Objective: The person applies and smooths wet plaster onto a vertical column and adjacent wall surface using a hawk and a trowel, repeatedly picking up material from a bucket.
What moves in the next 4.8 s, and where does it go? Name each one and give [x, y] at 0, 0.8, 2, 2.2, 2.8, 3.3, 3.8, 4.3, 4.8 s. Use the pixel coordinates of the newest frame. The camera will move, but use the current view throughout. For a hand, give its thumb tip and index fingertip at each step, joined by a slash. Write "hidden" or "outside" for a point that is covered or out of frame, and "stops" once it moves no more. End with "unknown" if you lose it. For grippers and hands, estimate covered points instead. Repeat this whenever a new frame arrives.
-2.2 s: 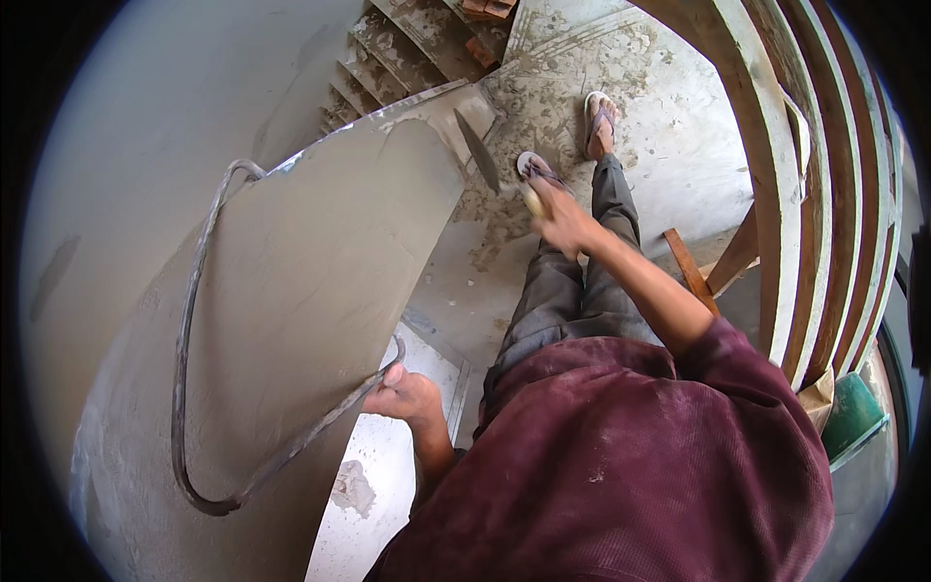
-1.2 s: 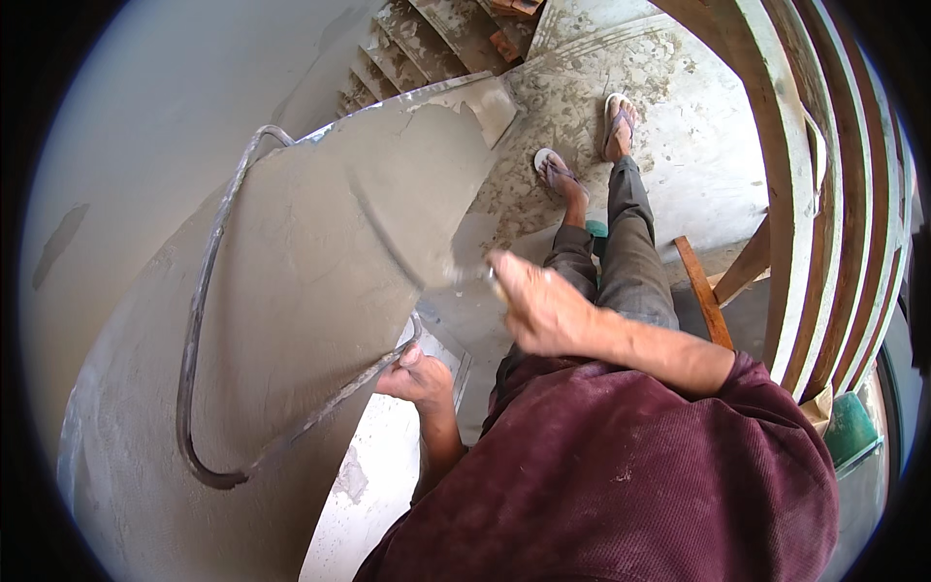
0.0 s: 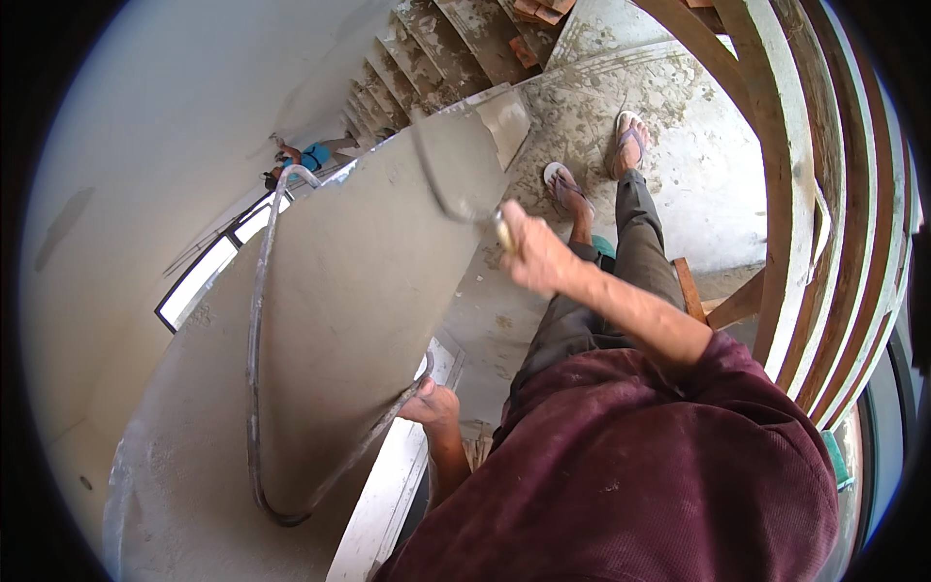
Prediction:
steel trowel with wooden handle: [463, 196] [489, 204] [408, 281] [459, 238] [497, 188] [460, 297] [483, 277] [394, 292] [499, 180]
left hand: [426, 388]/[348, 383] [417, 389]/[340, 381] [423, 370]/[342, 371] [414, 379]/[333, 389] [419, 373]/[340, 371] [418, 355]/[353, 353] [422, 367]/[339, 365] [417, 372]/[330, 375] [391, 386]/[327, 400]
right hand: [509, 256]/[505, 226] [533, 258]/[532, 237] [496, 330]/[493, 291] [518, 272]/[519, 251] [527, 232]/[529, 218] [543, 342]/[520, 311] [558, 287]/[553, 275] [489, 316]/[486, 284] [529, 198]/[539, 189]

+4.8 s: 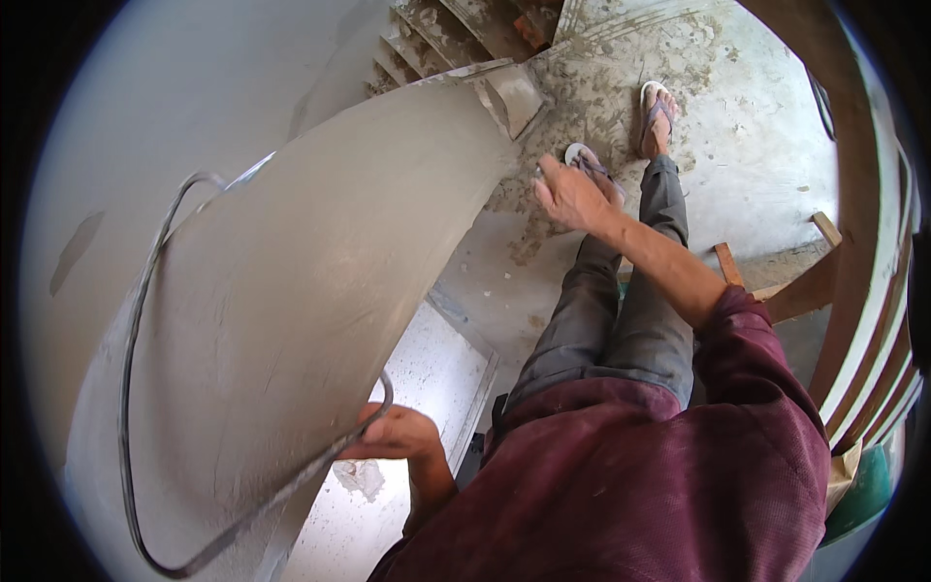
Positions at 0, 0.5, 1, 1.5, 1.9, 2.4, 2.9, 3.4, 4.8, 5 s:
steel trowel with wooden handle: [502, 163] [554, 270] hidden hidden hidden hidden hidden hidden [603, 125] [583, 116]
left hand: [359, 422]/[296, 432] [391, 414]/[312, 411] [407, 356]/[345, 362] [404, 357]/[368, 366] [403, 372]/[371, 383] [409, 374]/[373, 383] [417, 361]/[382, 374] [399, 366]/[371, 379] [379, 411]/[288, 416] [356, 434]/[279, 424]
right hand: [540, 181]/[550, 170] [610, 329]/[613, 296] unknown

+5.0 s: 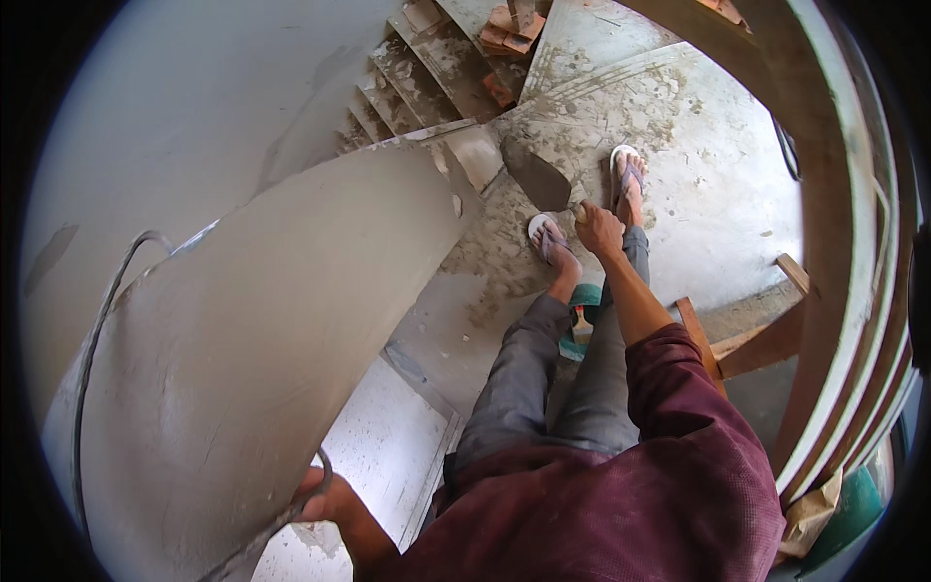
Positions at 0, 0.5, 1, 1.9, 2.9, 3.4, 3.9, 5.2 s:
steel trowel with wooden handle: [541, 179] [496, 190] [506, 166] [459, 276] hidden hidden hidden [502, 176]
left hand: [299, 503]/[225, 483] [292, 493]/[239, 480] [290, 501]/[230, 474] [296, 462]/[230, 478] [332, 433]/[245, 481] [339, 435]/[254, 457] [333, 440]/[239, 487] [301, 507]/[258, 492]
right hand: [581, 220]/[581, 208] [534, 239]/[534, 227] [544, 208]/[543, 192] [525, 343]/[529, 315] unknown

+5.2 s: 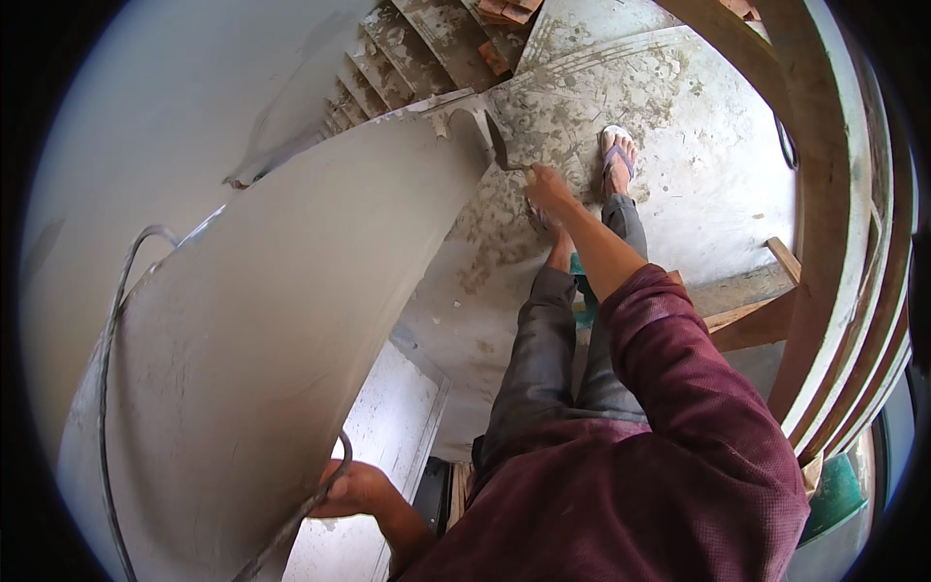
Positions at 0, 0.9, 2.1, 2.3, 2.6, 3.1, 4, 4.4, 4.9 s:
steel trowel with wooden handle: [499, 148] [482, 142] [402, 209] [482, 145] [378, 235] [478, 140] [471, 153] [354, 296] [496, 166]
left hand: [320, 484]/[273, 473] [334, 483]/[257, 467] [349, 464]/[275, 463] [349, 469]/[266, 470] [342, 473]/[269, 458] [318, 506]/[286, 466] [309, 462]/[272, 476] [356, 471]/[263, 471] [348, 453]/[251, 487]
right hand: [531, 188]/[531, 175] [517, 184]/[522, 171] [485, 262]/[478, 236] [509, 197]/[513, 180] [467, 264]/[462, 240] [509, 173]/[508, 159] [510, 194]/[512, 183] [456, 320]/[456, 292] [526, 218]/[532, 202]

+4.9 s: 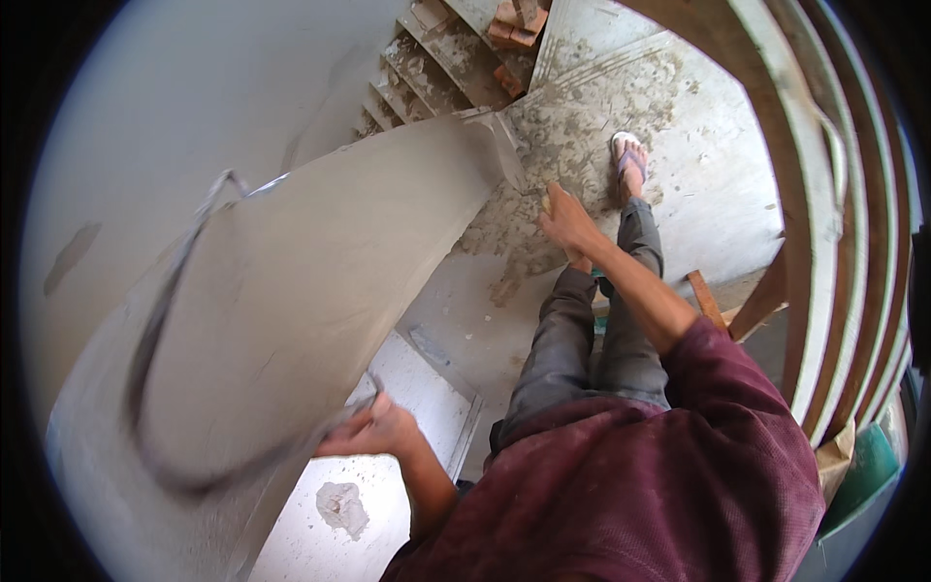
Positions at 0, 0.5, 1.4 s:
steel trowel with wooden handle: [512, 167] outside [612, 49]
bent steel rebar clamp: [175, 480] [455, 213] [430, 253]
left hand: [374, 393]/[276, 439] [432, 328]/[316, 438] [518, 340]/[491, 326]
right hand: [542, 212]/[547, 198] [544, 147]/[552, 83] [696, 116]/[639, 31]

